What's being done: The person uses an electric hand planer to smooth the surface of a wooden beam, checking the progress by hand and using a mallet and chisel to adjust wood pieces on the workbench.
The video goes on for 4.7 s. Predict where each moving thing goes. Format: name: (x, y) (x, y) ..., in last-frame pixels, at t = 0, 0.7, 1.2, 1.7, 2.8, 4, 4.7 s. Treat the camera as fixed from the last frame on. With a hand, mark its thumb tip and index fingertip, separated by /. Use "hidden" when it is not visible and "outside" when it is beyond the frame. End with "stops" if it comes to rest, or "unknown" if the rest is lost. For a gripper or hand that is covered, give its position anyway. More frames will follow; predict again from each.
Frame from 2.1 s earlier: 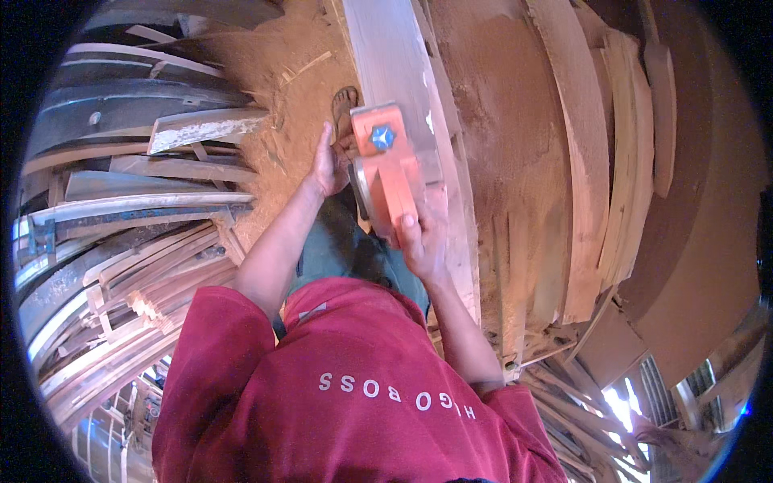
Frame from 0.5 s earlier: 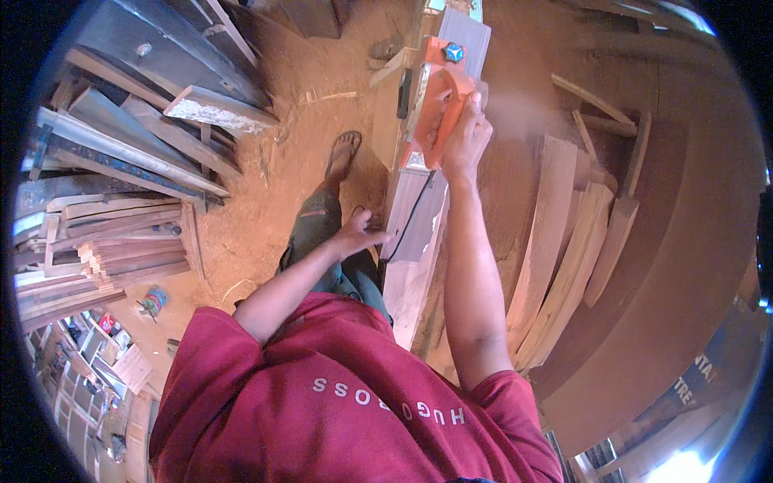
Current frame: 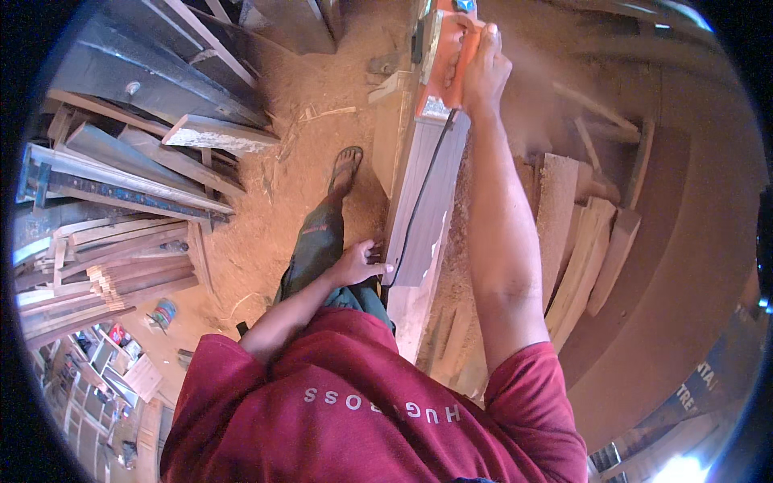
orange electric hand planer: (452, 58) (431, 294) (444, 237) (472, 132) (415, 309) (530, 83) (464, 224)
short thick wooden beam: (432, 157) (442, 162) (439, 131) (412, 175) (411, 178) (434, 151) (424, 131)
left hand: (392, 271)/(385, 248) (371, 206)/(389, 225) (363, 211)/(377, 228) (386, 266)/(384, 241) (394, 183)/(383, 164) (396, 206)/(396, 204) (372, 218)/(382, 232)
right hand: (489, 29)/(469, 32) (437, 329)/(420, 322) (451, 258)/(441, 245) (505, 127)/(482, 131) (424, 342)/(410, 331) (569, 63)/(543, 56) (477, 237)/(469, 220)

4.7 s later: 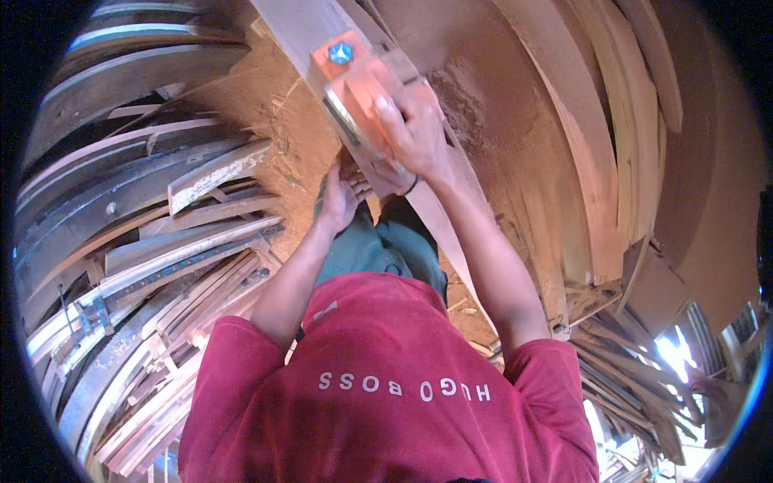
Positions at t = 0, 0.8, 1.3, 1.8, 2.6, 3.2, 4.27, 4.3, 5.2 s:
orange electric hand planer: (366, 103) (515, 264) (514, 255) (517, 248) (460, 237) (406, 235) (398, 189) (393, 182) (521, 313)
short thick wooden beam: (324, 54) (275, 105) (278, 99) (292, 125) (355, 94) (354, 89) (342, 75) (340, 73) (329, 56)
left hand: (337, 157)/(367, 161) (243, 220)/(282, 158) (257, 216)/(293, 155) (261, 226)/(298, 160) (340, 170)/(360, 163) (318, 161)/(362, 165) (317, 157)/(362, 165) (317, 158)/(361, 166) (294, 64)/(362, 38)
right hand: (381, 104)/(382, 93) (529, 291)/(517, 299) (536, 285)/(522, 294) (533, 278)/(525, 281) (479, 270)/(467, 258) (420, 274)/(419, 263) (418, 219)/(414, 211) (412, 209)/(409, 199) (520, 328)/(522, 322)

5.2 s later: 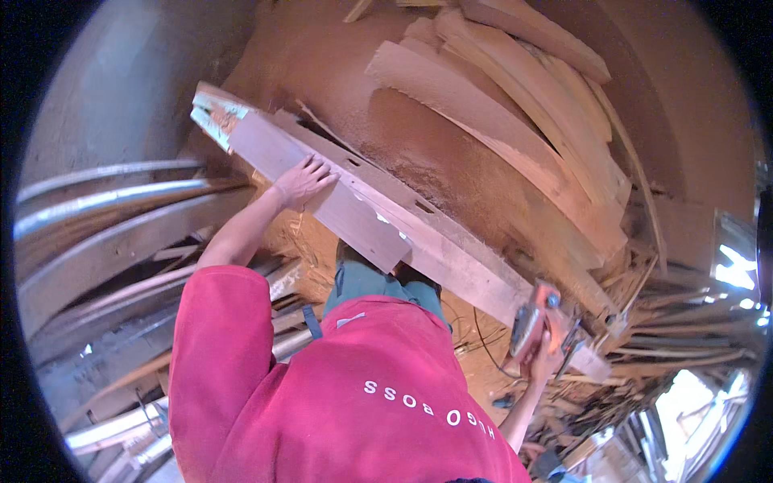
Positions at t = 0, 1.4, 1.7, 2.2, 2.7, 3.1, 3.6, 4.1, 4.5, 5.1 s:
orange electric hand planer: (539, 324) (562, 358) (575, 322) (556, 290) (546, 297) (549, 293) (543, 290) (543, 287) (533, 291) (533, 291)
short thick wooden beam: (320, 193) (320, 197) (325, 188) (313, 227) (266, 274) (275, 284) (278, 283) (281, 279) (276, 276) (286, 273)
left hand: (299, 206)/(335, 173) (314, 206)/(328, 185) (378, 257)/(403, 260) (356, 281)/(372, 260) (299, 307)/(317, 280) (306, 313)/(326, 285) (306, 309)/(327, 282) (312, 306)/(334, 277) stops
right hand: (541, 335)/(544, 330) (583, 362)/(572, 363) (596, 328)/(586, 328) (577, 295)/(570, 299) (560, 298)/(558, 288) (564, 296)/(562, 291) (562, 294)/(558, 291) (562, 290)/(559, 294) (553, 293)/(549, 292) (549, 297)/(548, 298)

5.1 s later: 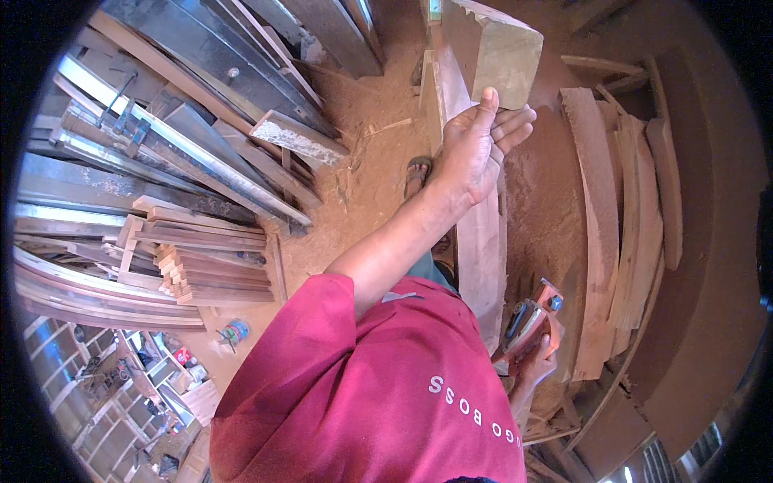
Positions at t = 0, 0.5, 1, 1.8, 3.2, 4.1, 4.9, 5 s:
orange electric hand planer: (534, 321) (533, 303) (495, 208) (513, 147) (511, 85) (518, 133) (513, 74) (511, 65)
short thick wooden beam: (495, 51) (465, 104) (462, 108) (478, 83) (469, 89) (477, 83) (467, 165) (464, 160)
left hand: (483, 90)/(509, 99) (445, 176)/(473, 186) (412, 159)/(434, 172) (437, 140)/(459, 159) (440, 145)/(456, 159) (445, 153)/(462, 170) (471, 224)/(459, 222) (469, 224)/(459, 222)
right hand: (545, 336)/(537, 340) (539, 324)/(531, 334) (516, 232)/(494, 238) (523, 161)/(514, 166) (524, 81)/(522, 77) (529, 149)/(513, 163) (516, 68)/(505, 81) (513, 58)/(502, 70)

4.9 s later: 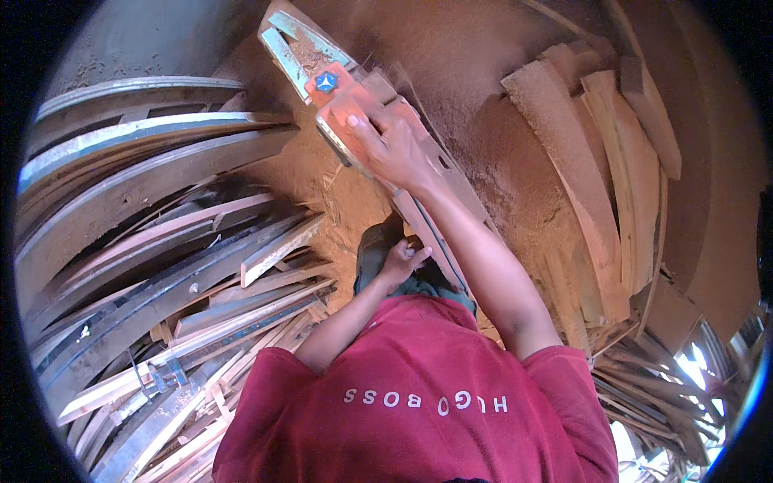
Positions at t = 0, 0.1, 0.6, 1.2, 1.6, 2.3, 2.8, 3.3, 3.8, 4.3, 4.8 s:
orange electric hand planer: (358, 117) (349, 101) (323, 61) (494, 359) (394, 349) (383, 331) (446, 358) (533, 328) (552, 303) (535, 298) (543, 294)
short thick wooden beam: (399, 181) (393, 177) (377, 162) (354, 105) (399, 142) (425, 143) (410, 124) (352, 103) (349, 115) (312, 153) (282, 151)
left hand: (430, 250)/(421, 243) (429, 250)/(422, 243) (404, 232)/(396, 218) (345, 116)/(380, 105) (398, 161)/(450, 145) (420, 168)/(469, 160) (401, 149)/(439, 136) (378, 175)/(378, 167) (402, 206)/(413, 192) (315, 276)/(360, 232) (296, 275)/(340, 231)
right hand: (351, 119)/(359, 123) (340, 103)/(347, 107) (314, 54)/(323, 36) (496, 369)/(493, 368) (411, 356)/(398, 353) (395, 344)/(386, 337) (462, 372)/(446, 371) (540, 342)/(536, 342) (556, 317)/(559, 317) (542, 309)/(550, 298) (546, 304)/(552, 299)

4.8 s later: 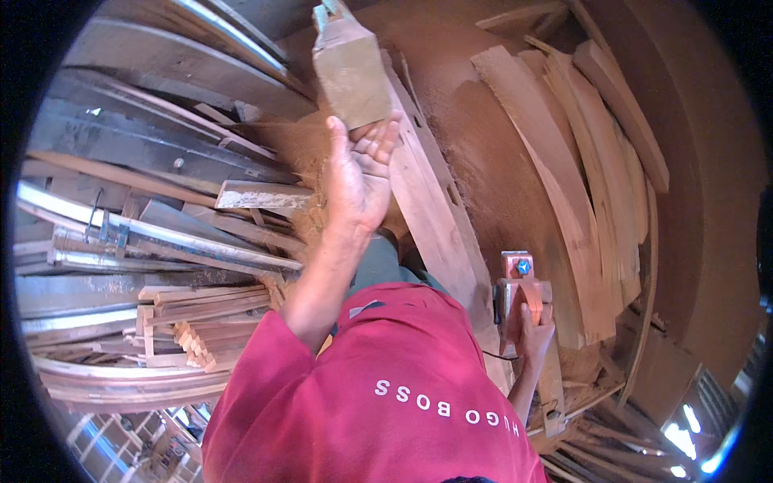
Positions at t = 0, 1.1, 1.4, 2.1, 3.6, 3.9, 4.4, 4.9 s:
orange electric hand planer: (522, 299) (504, 265) (447, 235) (429, 234) (421, 107) (413, 83) (401, 52) (411, 30)
short thick wooden beam: (350, 66) (383, 135) (386, 130) (388, 130) (410, 137) (414, 144) (407, 134) (406, 113)
left hand: (329, 120)/(368, 111) (399, 207)/(415, 203) (363, 188)/(375, 196) (376, 103)/(370, 92) (404, 199)/(399, 190) (424, 196)/(417, 175) (420, 199)/(418, 174) (408, 182)/(407, 166)
right hand: (524, 307)/(531, 308) (518, 292)/(511, 299) (471, 252)/(460, 258) (445, 253)/(441, 254) (429, 112)/(427, 115) (416, 86)/(417, 91) (401, 46)/(398, 53) (395, 18)/(402, 9)

